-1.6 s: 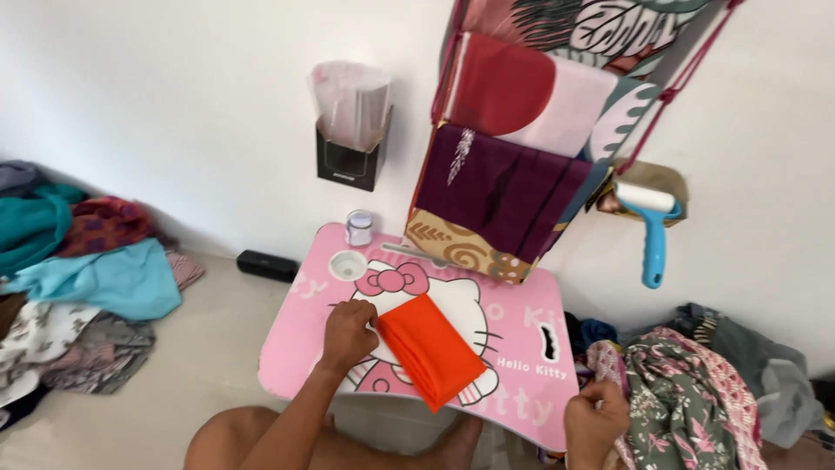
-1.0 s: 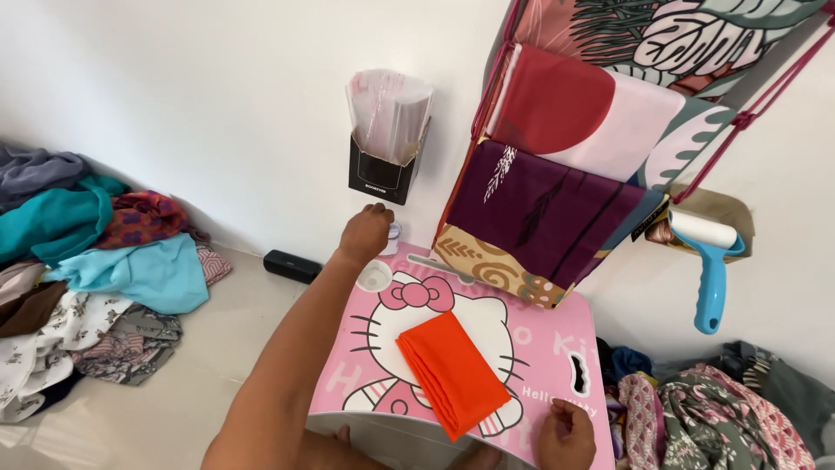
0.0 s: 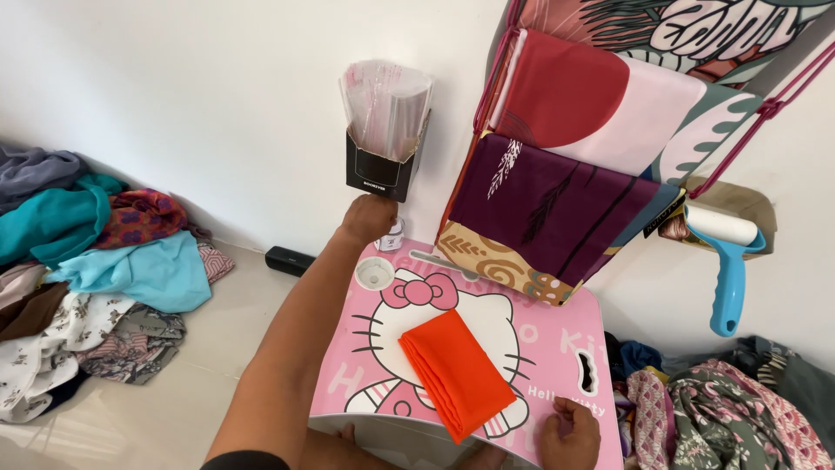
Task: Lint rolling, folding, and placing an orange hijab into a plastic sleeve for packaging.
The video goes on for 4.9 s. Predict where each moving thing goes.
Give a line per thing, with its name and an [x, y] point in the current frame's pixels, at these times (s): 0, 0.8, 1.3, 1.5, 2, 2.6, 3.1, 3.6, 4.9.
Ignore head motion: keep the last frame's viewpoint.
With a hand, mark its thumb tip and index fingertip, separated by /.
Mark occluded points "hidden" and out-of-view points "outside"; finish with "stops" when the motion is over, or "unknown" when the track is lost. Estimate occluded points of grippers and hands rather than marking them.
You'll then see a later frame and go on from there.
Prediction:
white hijabku label: hidden [473, 350] [516, 367] [483, 361] [455, 363] [464, 375] stops
left hand: [384, 218]/[381, 223] [448, 349]/[462, 357] [437, 424]/[449, 401] [438, 431]/[444, 405] [440, 426]/[443, 405] [468, 438]/[467, 431] [435, 341]/[430, 324] [416, 117]/[405, 87] [381, 307]/[381, 310]
right hand: [558, 418]/[560, 400] [515, 389]/[520, 366] [526, 371]/[525, 352] [490, 362]/[486, 328] [475, 360]/[477, 340] [478, 432]/[483, 420] [552, 413]/[549, 398] [546, 401]/[545, 396] [547, 416]/[546, 405]

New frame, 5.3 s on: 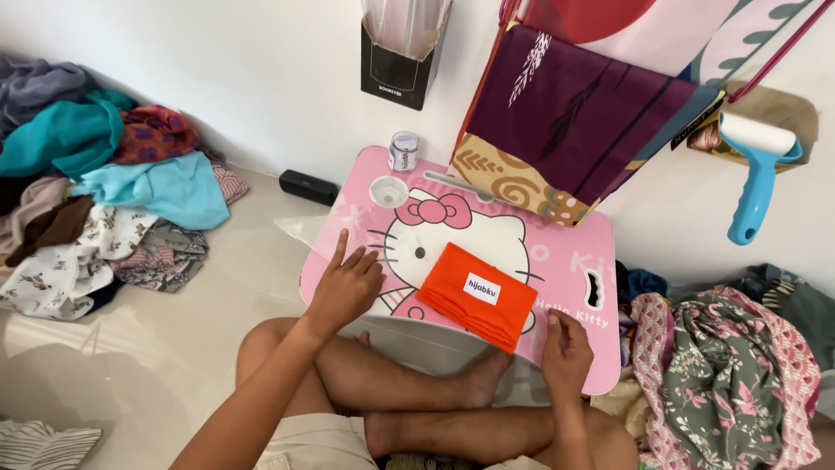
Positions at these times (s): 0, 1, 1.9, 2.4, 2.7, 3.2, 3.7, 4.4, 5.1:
folded orange hijab: [476, 296] [474, 292] [484, 310] [485, 312] [486, 311] [486, 310] [494, 298] [478, 289] [489, 313]
left hand: [380, 267]/[370, 277] [441, 318]/[452, 265] [452, 324]/[457, 305] [447, 330]/[467, 307] [451, 323]/[474, 297] [454, 319]/[473, 296] [465, 290]/[464, 288] [467, 280]/[470, 268] [467, 291]/[464, 262]
right hand: [555, 319]/[553, 313] [452, 332]/[477, 288] [504, 356]/[487, 312] [509, 354]/[490, 316] [508, 350]/[493, 313] [508, 347]/[493, 306] [515, 313]/[515, 301] [488, 289]/[490, 275] [489, 299]/[478, 271]

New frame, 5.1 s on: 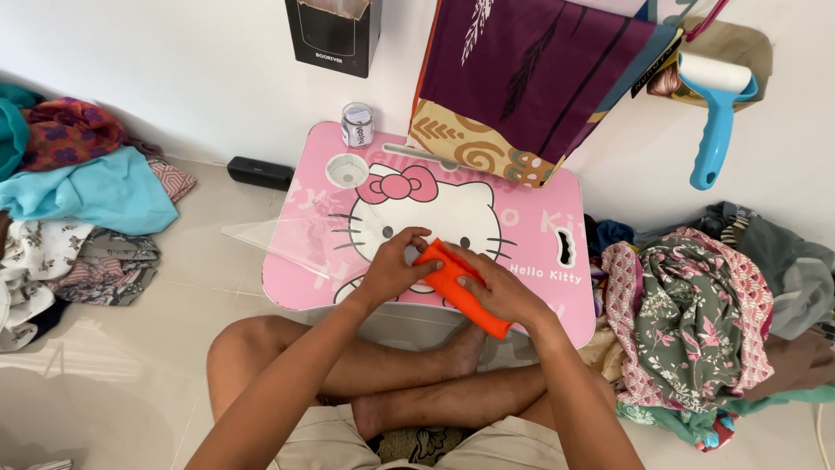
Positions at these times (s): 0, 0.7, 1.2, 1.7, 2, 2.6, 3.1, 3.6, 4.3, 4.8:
folded orange hijab: [463, 286] [463, 306] [468, 288] [452, 293] [454, 294] [452, 313] [490, 408] [458, 395] [450, 413] [448, 444]
clear plastic sleeve: [313, 240] [316, 248] [401, 268] [383, 269] [376, 275] [366, 281] [368, 295] [381, 304] [393, 322] [410, 340]
left hand: [437, 269]/[431, 239] [402, 252]/[387, 234] [432, 327]/[431, 317] [370, 281]/[345, 255] [318, 283]/[295, 268] [395, 317]/[392, 320] [400, 324]/[401, 331] [423, 340]/[427, 333] [427, 355]/[435, 355] [422, 383]/[432, 378]
right hand: [459, 275]/[446, 247] [458, 293]/[450, 262] [484, 275]/[480, 244] [467, 280]/[464, 251] [471, 279]/[469, 251] [465, 298]/[459, 266] [502, 392]/[502, 353] [460, 381]/[465, 339] [454, 400]/[454, 356] [452, 431]/[454, 383]

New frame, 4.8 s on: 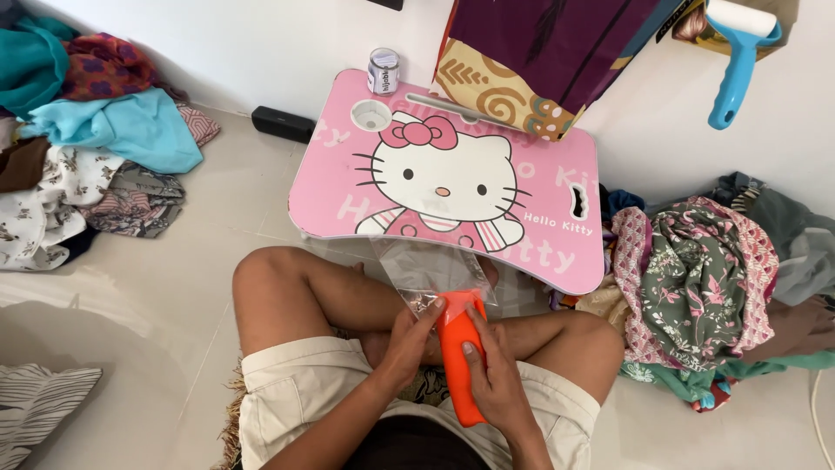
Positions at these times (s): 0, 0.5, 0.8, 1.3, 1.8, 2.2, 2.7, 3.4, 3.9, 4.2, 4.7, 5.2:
folded orange hijab: [463, 356] [459, 368] [462, 361] [461, 312] [464, 293] [464, 285] [459, 271] [464, 254] [457, 255] [456, 252] [446, 254] [451, 247]
clear plastic sleeve: [431, 261] [424, 271] [442, 274] [444, 235] [463, 246] [462, 233] [452, 247] [466, 259] [463, 264] [462, 264] [451, 267] [457, 264]
left hand: [441, 298]/[450, 298] [448, 311]/[451, 318] [465, 330]/[469, 320] [447, 262]/[447, 265] [445, 276]/[465, 271] [425, 260]/[467, 259] [423, 245]/[470, 244] [455, 262]/[490, 260] [422, 239]/[484, 242] [439, 239]/[477, 241] [422, 214]/[460, 220] [403, 205]/[442, 212]
right hand: [468, 343]/[471, 304] [463, 358]/[464, 318] [466, 351]/[470, 323] [461, 342]/[491, 293] [485, 317]/[521, 277] [478, 306]/[527, 254] [468, 305]/[514, 248] [473, 308]/[551, 267] [478, 308]/[541, 267] [479, 307]/[537, 270] [452, 334]/[521, 281] [479, 334]/[493, 329]

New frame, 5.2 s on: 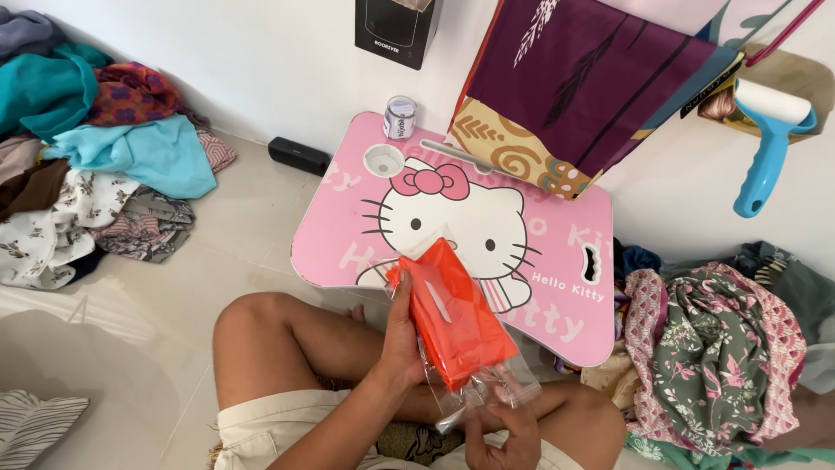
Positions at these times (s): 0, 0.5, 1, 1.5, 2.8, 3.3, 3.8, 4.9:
folded orange hijab: [453, 315] [450, 318] [439, 313] [432, 308] [458, 333] [466, 329] [469, 328] [470, 313]
white hijabku label: hidden hidden hidden hidden [463, 321] [472, 319] [477, 320] [483, 302]
clear plastic sleeve: [458, 333] [457, 338] [455, 337] [448, 327] [465, 356] [472, 347] [474, 343] [474, 326]
left hand: [406, 271]/[446, 278] [414, 270]/[443, 282] [419, 272]/[441, 277] [414, 272]/[433, 281] [432, 293]/[460, 301] [459, 302]/[460, 301] [436, 279]/[453, 289] [427, 279]/[479, 286]
right hand: [476, 411]/[491, 407] [475, 403]/[484, 387] [449, 384]/[455, 336] [466, 375]/[453, 331] [443, 396]/[433, 359] [443, 395]/[441, 357] [456, 384]/[449, 348] [446, 371]/[446, 321]

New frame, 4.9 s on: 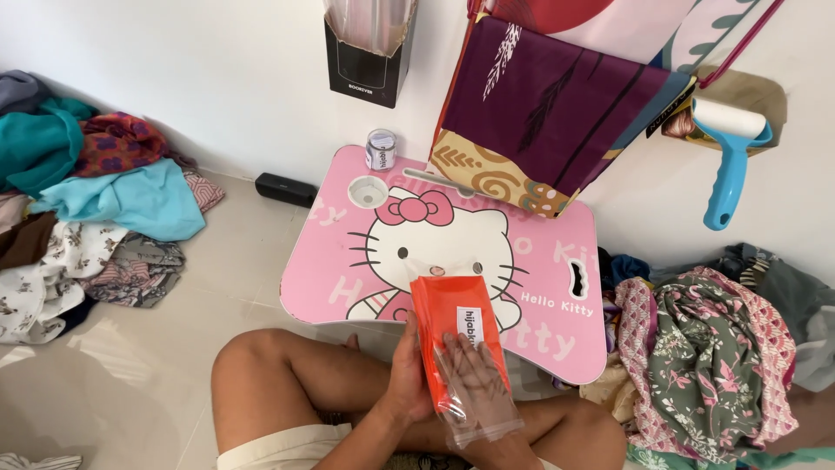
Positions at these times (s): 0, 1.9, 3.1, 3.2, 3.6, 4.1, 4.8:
folded orange hijab: [459, 339] [456, 336] [454, 303] [455, 305] [451, 307] [454, 333] [508, 260]
white hijabku label: [471, 328] [463, 322] [457, 288] [455, 288] [449, 290] [428, 322] hidden
clear plastic sleeve: [463, 352] [463, 362] [464, 326] [463, 326] [461, 326] [470, 343] [508, 262]
left hand: [412, 310]/[466, 313] [442, 324]/[454, 329] [442, 322]/[439, 295] [440, 321]/[437, 296] [431, 316]/[428, 295] [435, 333]/[426, 295] [477, 272]/[480, 242]
right hand: [440, 399]/[437, 349] [456, 401]/[443, 361] [476, 376]/[459, 341] [476, 394]/[474, 365] [434, 401]/[434, 375] [464, 369]/[478, 355] [515, 283]/[542, 272]

